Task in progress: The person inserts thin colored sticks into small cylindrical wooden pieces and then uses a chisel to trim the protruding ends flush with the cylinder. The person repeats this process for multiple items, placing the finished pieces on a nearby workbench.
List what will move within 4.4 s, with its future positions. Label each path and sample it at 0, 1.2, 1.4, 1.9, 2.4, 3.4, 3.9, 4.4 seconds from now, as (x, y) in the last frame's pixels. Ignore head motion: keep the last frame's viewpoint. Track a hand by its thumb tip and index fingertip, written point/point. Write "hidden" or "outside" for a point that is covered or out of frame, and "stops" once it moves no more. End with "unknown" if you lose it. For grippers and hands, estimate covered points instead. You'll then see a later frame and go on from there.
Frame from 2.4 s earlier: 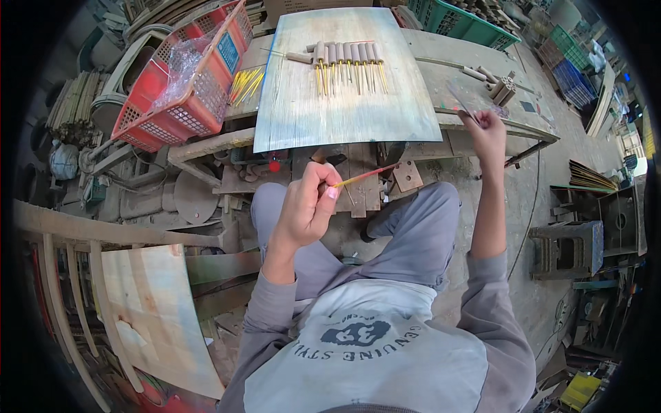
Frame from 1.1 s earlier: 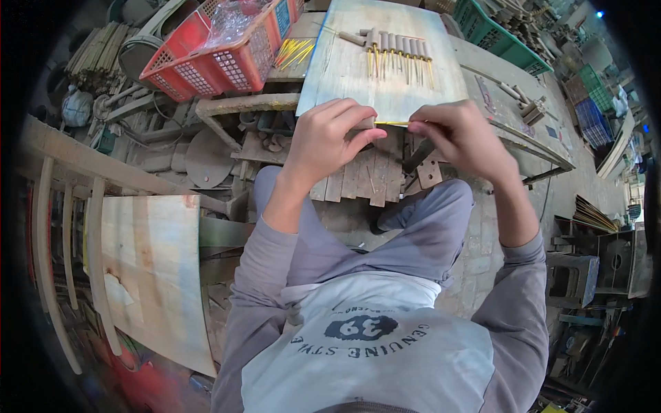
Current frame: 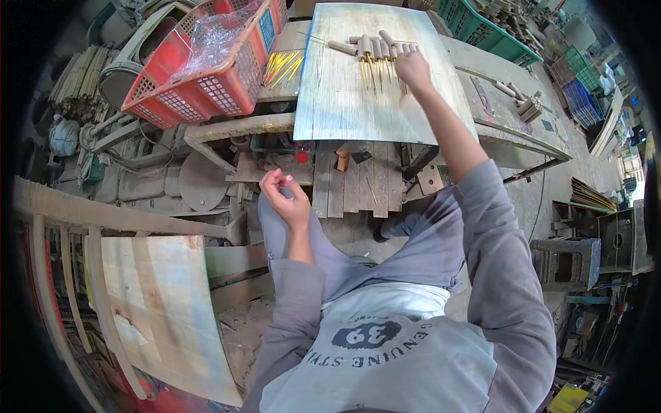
wooden cylinder with yellow-red stick: (390, 43) (373, 46) (373, 46) (373, 46) (373, 46) hidden hidden hidden
hollow wooden cylinder: hidden (505, 88) (504, 87) (498, 80) (503, 173) (269, 242) (280, 217) (312, 193)
left hand: (288, 177)/(279, 171) (279, 171)/(276, 169) (278, 174)/(276, 171) (285, 180)/(283, 178) (346, 179)/(345, 172) (245, 239)/(272, 248) (257, 224)/(281, 212) (327, 203)/(305, 186)
right hand: (399, 54)/(401, 63) (543, 101)/(544, 106) (515, 87)/(518, 89) (504, 86)/(496, 79) (523, 165)/(525, 162) (285, 76)/(281, 76) (280, 79)/(268, 75) (381, 81)/(373, 84)

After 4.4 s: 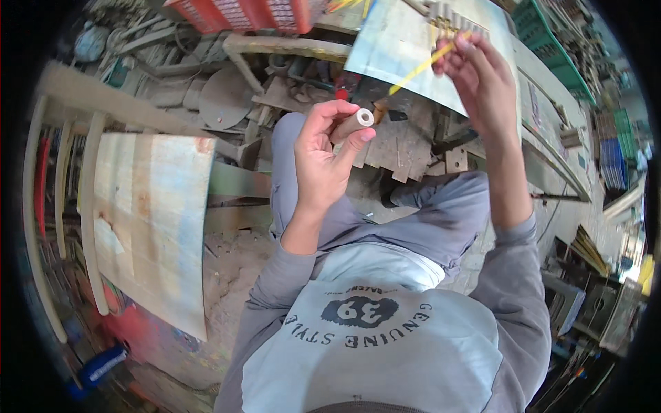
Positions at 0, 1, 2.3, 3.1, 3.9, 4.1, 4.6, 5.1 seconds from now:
flat metal wrench: (534, 103) (534, 103) (534, 103) hidden (540, 133) (547, 170) (547, 199) (571, 215)
hollow wooden cylinder: (353, 124) (435, 120) (436, 160) (403, 151) (388, 145) (386, 143) (402, 156) (400, 159)
thin yellow stick: (423, 65) (509, 175) (514, 190) (447, 133) (445, 140) (446, 145) (459, 165) (456, 168)
left hand: (372, 134)/(354, 110) (456, 134)/(461, 113) (463, 182)/(463, 154) (424, 151)/(422, 147) (413, 148)/(409, 144) (411, 145)/(407, 142) (429, 160)/(423, 155) (423, 162)/(419, 158)
right hand: (464, 40)/(454, 40) (518, 219)/(539, 229) (516, 200)/(540, 193) (554, 105)/(552, 89) (522, 148)/(525, 142) (517, 171)/(528, 188) (534, 182)/(535, 204) (526, 176)/(531, 203)

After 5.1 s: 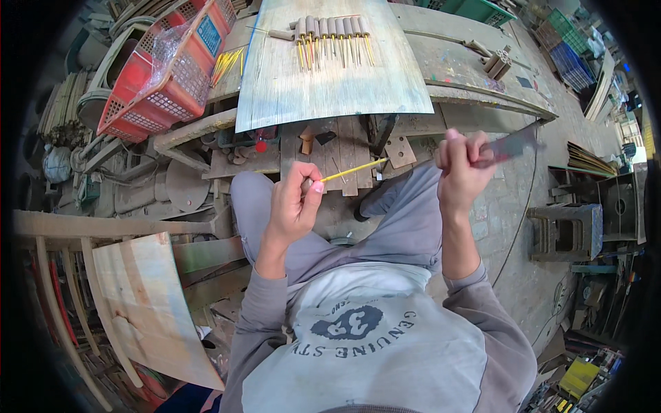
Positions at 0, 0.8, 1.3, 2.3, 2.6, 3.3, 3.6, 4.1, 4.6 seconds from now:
flat metal wrench: (506, 147) (483, 165) (475, 186) (461, 150) (429, 173) (418, 171) (522, 151) (416, 171) (444, 174)
hollow wooden cylinder: (309, 185) (337, 178) (333, 172) (328, 185) (324, 185) hidden hidden hidden hidden
thin yellow stick: (354, 169) (385, 167) (378, 170) (378, 173) (372, 169) (380, 190) (382, 186) (379, 189) (377, 179)
left hand: (317, 181)/(314, 179) (359, 184)/(342, 161) (347, 180)/(342, 162) (343, 184)/(338, 179) (339, 183)/(334, 180) (346, 196)/(341, 191) (344, 194)/(340, 190) (342, 194)/(338, 191) (340, 193)/(334, 188)
right hand: (428, 138)/(449, 161) (430, 162)/(419, 154) (414, 174)/(412, 165) (461, 168)/(439, 173) (450, 192)/(428, 180) (419, 145)/(444, 166) (439, 137)/(455, 161) (417, 151)/(435, 167) (432, 142)/(453, 170)

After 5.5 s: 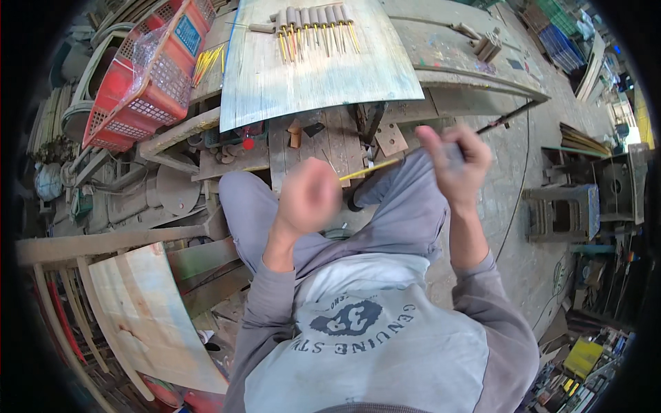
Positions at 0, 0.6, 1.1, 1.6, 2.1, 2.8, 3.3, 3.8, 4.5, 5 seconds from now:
flat metal wrench: (453, 155) (490, 157) (488, 153) (499, 139) (450, 110) (519, 139) (439, 43) (420, 42) stops
hollow wooden cylinder: hidden (352, 180) (358, 185) (356, 174) (341, 177) (321, 181) (309, 179) (314, 176) (308, 12) hidden
thin yellow stick: (370, 169) (390, 165) (393, 169) (399, 155) (394, 152) (371, 156) (355, 144) (353, 161) (328, 32) hidden
left hand: (333, 185)/(327, 184) (384, 187)/(357, 166) (390, 199)/(359, 177) (378, 182)/(360, 163) (354, 175)/(349, 172) (337, 174)/(332, 172) (329, 172)/(321, 166) (327, 182)/(322, 167) (259, 147)/(252, 142) (250, 152)/(242, 146)
right hand: (419, 138)/(437, 150) (418, 171)/(413, 154) (410, 164)/(414, 153) (423, 150)/(429, 143) (466, 122)/(429, 122) (478, 159)/(458, 153) (438, 46)/(448, 52) (386, 147)/(371, 120) (326, 24)/(329, 30) (481, 12)/(487, 21)

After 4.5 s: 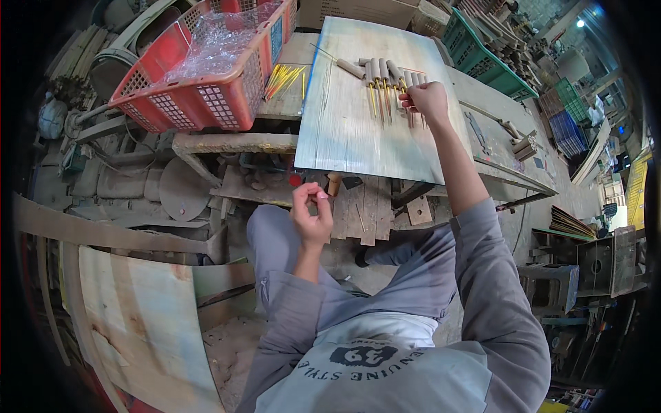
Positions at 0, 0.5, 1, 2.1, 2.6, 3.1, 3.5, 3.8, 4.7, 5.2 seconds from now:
hollow wooden cylinder: hidden hidden hidden (380, 250) (293, 210) (295, 206) (307, 206) (307, 206) (309, 204) (393, 225)
left hand: (320, 192)/(314, 186) (306, 194)/(298, 184) (313, 195)/(310, 189) (367, 237)/(386, 231) (282, 204)/(303, 207) (288, 201)/(304, 211) (302, 200)/(317, 210) (304, 201)/(317, 211) (306, 199)/(318, 202) (401, 237)/(391, 210)
right hand: (408, 89)/(407, 96) (529, 116)/(530, 123) (525, 143)/(525, 133) (388, 239)/(369, 222) (317, 68)/(309, 65) (311, 67)/(307, 69) (312, 68)/(302, 68) (315, 57)/(302, 59) (371, 50)/(368, 51) (463, 234)/(464, 225)

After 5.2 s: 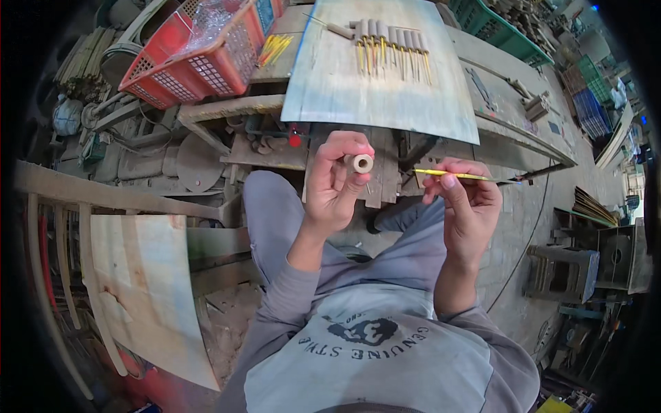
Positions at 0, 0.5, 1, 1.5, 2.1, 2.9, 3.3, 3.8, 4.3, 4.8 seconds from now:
hollow wooden cylinder: (360, 163) (421, 197) (435, 196) (431, 198) (428, 200) (423, 201) (421, 198) (413, 196) (405, 207) (391, 203)
yellow-green stick with blue tip: (462, 176) (496, 226) (498, 225) (493, 221) (491, 221) (486, 221) (482, 218) (477, 214) (476, 217) (449, 207)
left hand: (369, 176)/(359, 149) (429, 210)/(422, 182) (439, 211)/(437, 183) (435, 211)/(437, 186) (432, 211)/(434, 188) (427, 211)/(429, 189) (428, 212)/(429, 189) (430, 211)/(427, 191) (426, 216)/(417, 200) (408, 204)/(403, 194)
right hand: (444, 177)/(445, 167) (474, 223)/(477, 211) (465, 214)/(475, 206) (457, 213)/(466, 203) (454, 214)/(462, 204) (448, 214)/(457, 204) (444, 211)/(452, 201) (441, 210)/(448, 200) (437, 217)/(444, 206) (422, 215)/(430, 197)

